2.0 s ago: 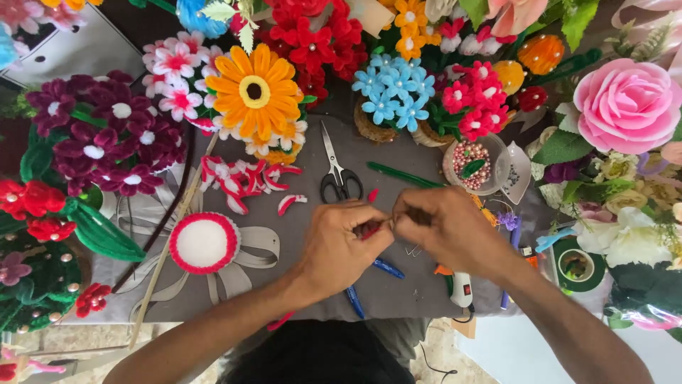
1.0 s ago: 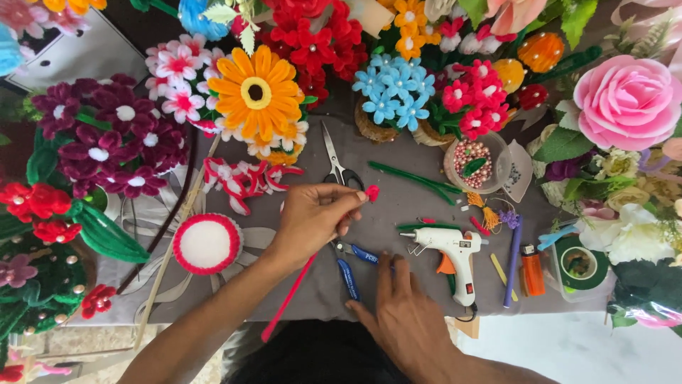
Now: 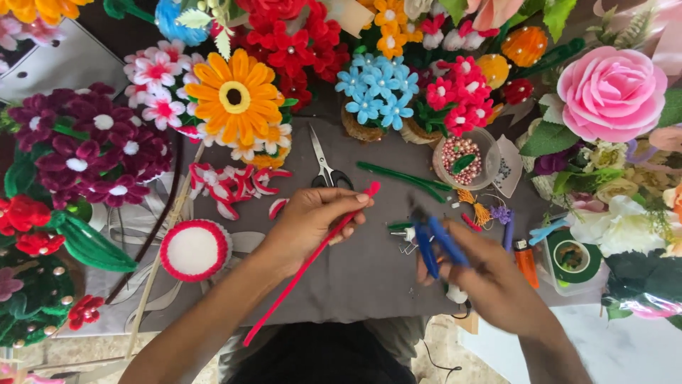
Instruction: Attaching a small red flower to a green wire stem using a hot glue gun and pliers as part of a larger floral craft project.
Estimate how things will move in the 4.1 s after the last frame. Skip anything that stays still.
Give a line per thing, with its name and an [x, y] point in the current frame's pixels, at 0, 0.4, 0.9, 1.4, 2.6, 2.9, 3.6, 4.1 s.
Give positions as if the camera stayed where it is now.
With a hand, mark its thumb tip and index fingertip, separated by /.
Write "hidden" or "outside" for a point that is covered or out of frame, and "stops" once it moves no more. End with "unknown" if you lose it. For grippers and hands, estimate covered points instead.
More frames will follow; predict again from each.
blue-handled cutting pliers: [433, 237] [425, 225] [420, 224] [423, 225] [420, 218] [413, 211] [411, 205] [385, 259]
left hand: [366, 201]/[374, 200] [374, 192]/[380, 197] [375, 198]/[378, 201] [378, 201]/[381, 206] [378, 199]/[380, 201] [367, 198]/[374, 199] [372, 194]/[376, 180] [349, 189]/[361, 185]
right hand: [439, 265]/[419, 264] [421, 249]/[419, 233] [421, 248]/[415, 234] [427, 248]/[415, 228] [419, 232]/[419, 232] [420, 232]/[426, 208] [414, 231]/[424, 180] [383, 284]/[394, 227]

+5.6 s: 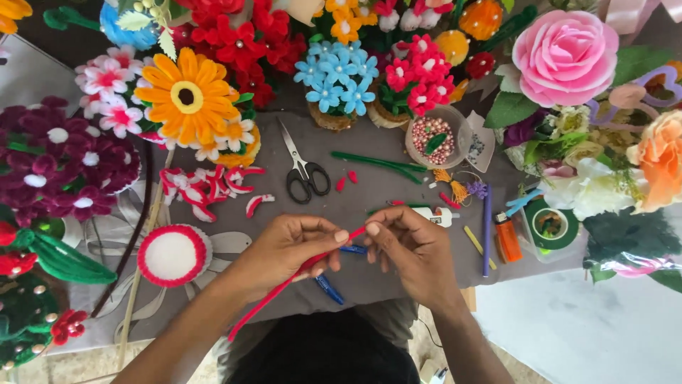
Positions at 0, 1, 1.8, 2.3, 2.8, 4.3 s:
red pipe cleaner: [295, 275] [276, 246] [268, 241] [279, 239] [293, 239] [312, 241]
blue-handled cutting pliers: [332, 267] [332, 267] [328, 264] [376, 242] [376, 237] [376, 248]
left hand: [344, 237]/[349, 242] [308, 200]/[317, 204] [299, 199]/[309, 203] [314, 204]/[322, 207] [322, 210]/[332, 213] [336, 220]/[340, 226]
right hand: [373, 227]/[368, 226] [319, 288]/[340, 241] [323, 297]/[344, 249] [378, 266]/[374, 235] [383, 258]/[373, 229] [371, 256]/[389, 272]

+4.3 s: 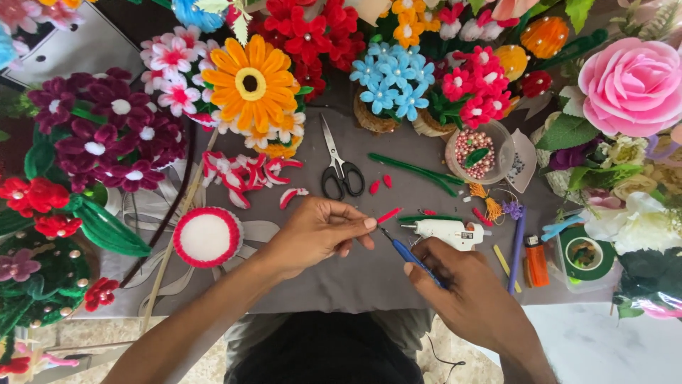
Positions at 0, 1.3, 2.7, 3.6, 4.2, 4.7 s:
red pipe cleaner: [346, 241] [314, 252] [374, 207] [382, 189] [388, 180] [376, 211]
blue-handled cutting pliers: [408, 256] [405, 255] [350, 259] stops
left hand: [374, 223]/[375, 230] [355, 211]/[364, 211] [398, 198]/[404, 160] [387, 185]/[391, 186] [382, 181]/[386, 177] [396, 189]/[398, 187]
right hand: [405, 264]/[421, 282] [400, 266]/[404, 251] [415, 209]/[406, 196] [422, 190]/[415, 185] [416, 194]/[412, 190] [414, 183]/[411, 179]

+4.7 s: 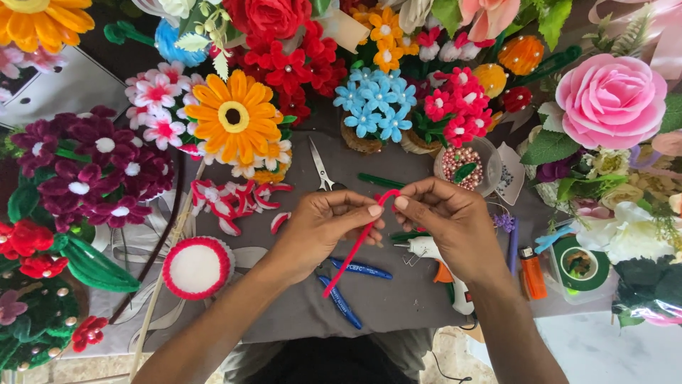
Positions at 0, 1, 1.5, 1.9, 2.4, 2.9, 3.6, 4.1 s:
red pipe cleaner: [364, 234] [378, 227] [380, 228] [381, 230] [379, 236] [368, 238] [367, 244] [374, 239]
left hand: [382, 211]/[385, 208] [387, 211]/[389, 202] [384, 212]/[384, 203] [382, 212]/[382, 204] [384, 213]/[383, 205] [383, 220]/[380, 214] [381, 225]/[381, 221] [380, 226]/[383, 215]
right hand: [400, 204]/[397, 199] [397, 198]/[398, 194] [390, 199]/[392, 193] [391, 201]/[393, 197] [391, 204]/[392, 199] [402, 204]/[396, 207] [405, 215]/[393, 219] [402, 218]/[396, 217]

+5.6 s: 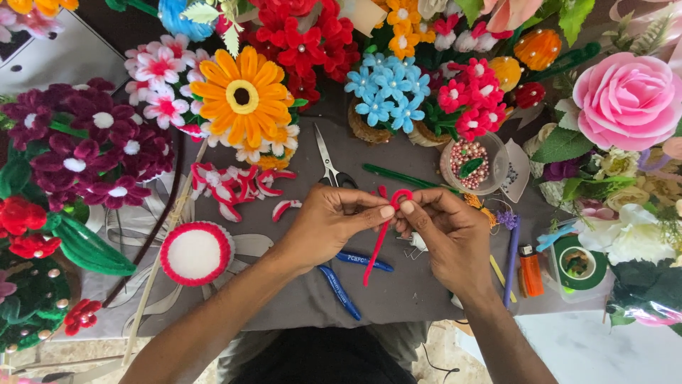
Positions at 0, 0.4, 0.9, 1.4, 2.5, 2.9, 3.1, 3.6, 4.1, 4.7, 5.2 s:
red pipe cleaner: [385, 228] [366, 233] [366, 233] [365, 233] [376, 227] [375, 227] [374, 228] [374, 230] [376, 231] [359, 233] [353, 245]
left hand: [391, 212]/[393, 203] [384, 210]/[385, 208] [382, 212]/[384, 213] [382, 211]/[384, 212] [390, 212]/[393, 200] [392, 212]/[390, 198] [391, 212]/[391, 201] [390, 214]/[391, 200] [391, 209]/[394, 197] [379, 214]/[383, 218] [385, 228]/[386, 229]
right hand: [405, 206]/[401, 205] [402, 226]/[412, 178] [399, 212]/[395, 195] [400, 215]/[397, 193] [404, 209]/[400, 203] [404, 210]/[400, 204] [404, 210]/[400, 204] [403, 213]/[400, 204] [400, 213]/[399, 202] [396, 222]/[389, 199] [397, 228]/[388, 222]

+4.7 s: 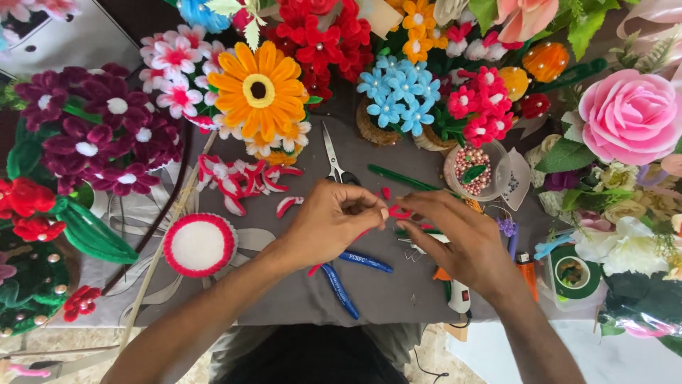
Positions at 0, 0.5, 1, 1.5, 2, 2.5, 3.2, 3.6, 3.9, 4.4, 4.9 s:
red pipe cleaner: [365, 231] [359, 243] [367, 227] [350, 251] [387, 216] [370, 225] [352, 249] [358, 218] [390, 205] [352, 252] [382, 215]
left hand: [386, 214]/[389, 218] [391, 228]/[392, 229] [386, 218]/[390, 223] [383, 230]/[381, 237] [380, 216]/[388, 211] [383, 220]/[383, 221] [385, 229]/[387, 231] [375, 207]/[382, 203] [383, 211]/[389, 207] [381, 234]/[386, 237] [375, 219]/[380, 214]
right hand: [402, 222]/[397, 199] [404, 228]/[396, 222] [402, 224]/[397, 218] [388, 241]/[386, 242] [400, 221]/[394, 220] [396, 224]/[391, 219] [403, 231]/[392, 226] [401, 220]/[396, 199] [398, 215]/[393, 210] [396, 233]/[384, 226] [406, 220]/[398, 209]

